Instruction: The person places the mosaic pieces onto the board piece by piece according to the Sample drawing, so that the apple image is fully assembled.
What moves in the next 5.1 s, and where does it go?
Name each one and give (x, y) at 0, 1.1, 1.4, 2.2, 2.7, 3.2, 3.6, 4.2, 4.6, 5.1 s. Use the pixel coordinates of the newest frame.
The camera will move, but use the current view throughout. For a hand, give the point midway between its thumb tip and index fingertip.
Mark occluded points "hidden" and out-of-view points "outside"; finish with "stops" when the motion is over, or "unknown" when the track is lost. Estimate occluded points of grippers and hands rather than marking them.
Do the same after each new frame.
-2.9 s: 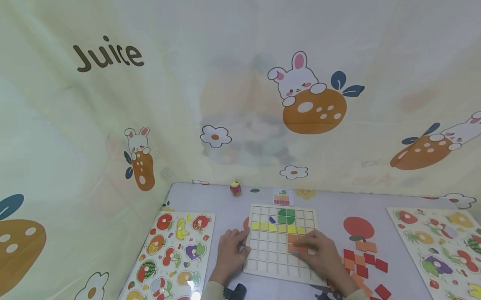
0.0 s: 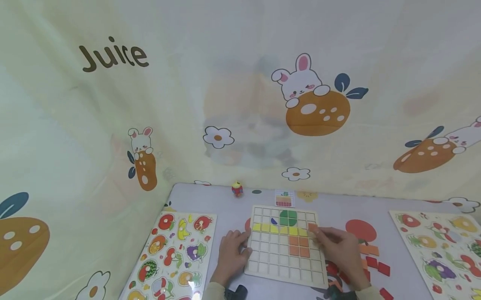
orange square mosaic tile: (313, 228) (294, 232) (286, 239) stops
orange square mosaic tile: (364, 248) (364, 248) (364, 248) (364, 248) (363, 249) (363, 249) (365, 248) (342, 233) (309, 235) (288, 244)
right hand: (320, 225) (299, 228) (292, 235) (290, 235) (323, 228) (364, 241) (366, 240) (345, 227) (312, 229) (292, 240)

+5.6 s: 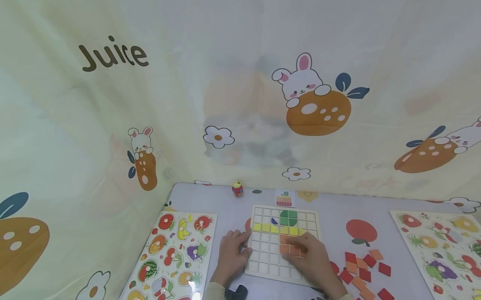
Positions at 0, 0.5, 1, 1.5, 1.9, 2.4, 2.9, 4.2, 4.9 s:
orange square mosaic tile: (351, 267) (351, 267) (350, 266) (350, 266) (350, 269) (344, 253) (314, 237) (275, 238) (274, 239)
right hand: (289, 243) (292, 243) (342, 251) (354, 264) (353, 266) (345, 245) (319, 231) (282, 234) (284, 233)

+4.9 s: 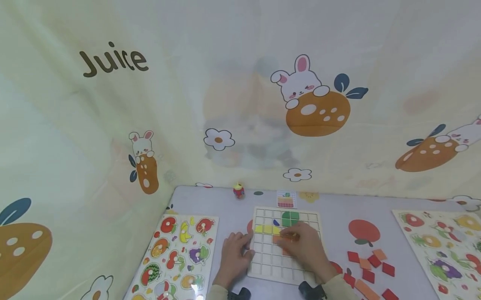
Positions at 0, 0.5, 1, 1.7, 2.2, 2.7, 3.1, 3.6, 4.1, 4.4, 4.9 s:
orange square mosaic tile: (339, 288) (339, 288) (339, 288) (344, 273) (331, 248) (300, 238) (283, 247) (277, 249) stops
right hand: (286, 234) (341, 255) (340, 281) (341, 269) (335, 242) (304, 232) (287, 242) (283, 244) (284, 245) (286, 243) (347, 261)

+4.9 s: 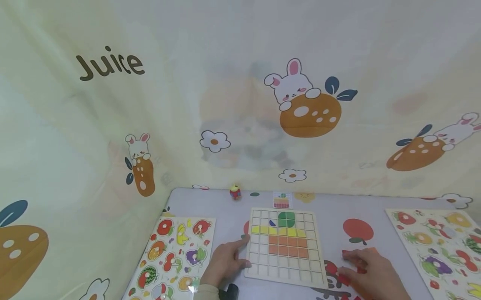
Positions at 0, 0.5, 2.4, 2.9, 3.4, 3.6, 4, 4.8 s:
orange square mosaic tile: (356, 283) (357, 283) hidden (347, 261) (324, 232) (311, 228) (290, 224) (266, 238)
right hand: (342, 260) (348, 275) unknown

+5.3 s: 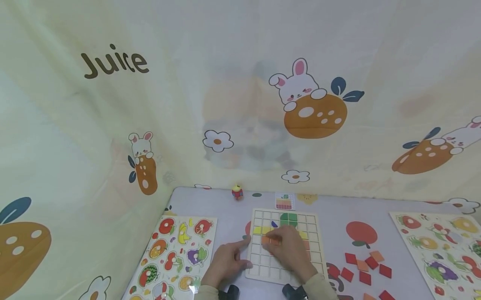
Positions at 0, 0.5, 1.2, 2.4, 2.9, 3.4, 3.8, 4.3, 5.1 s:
orange square mosaic tile: (377, 257) (377, 257) (377, 257) (378, 253) (376, 233) (318, 227) (276, 241) (266, 249) (266, 249)
right hand: (272, 238) (272, 237) (315, 226) (380, 245) (380, 225) (323, 223) (282, 236) (271, 246) (272, 245)

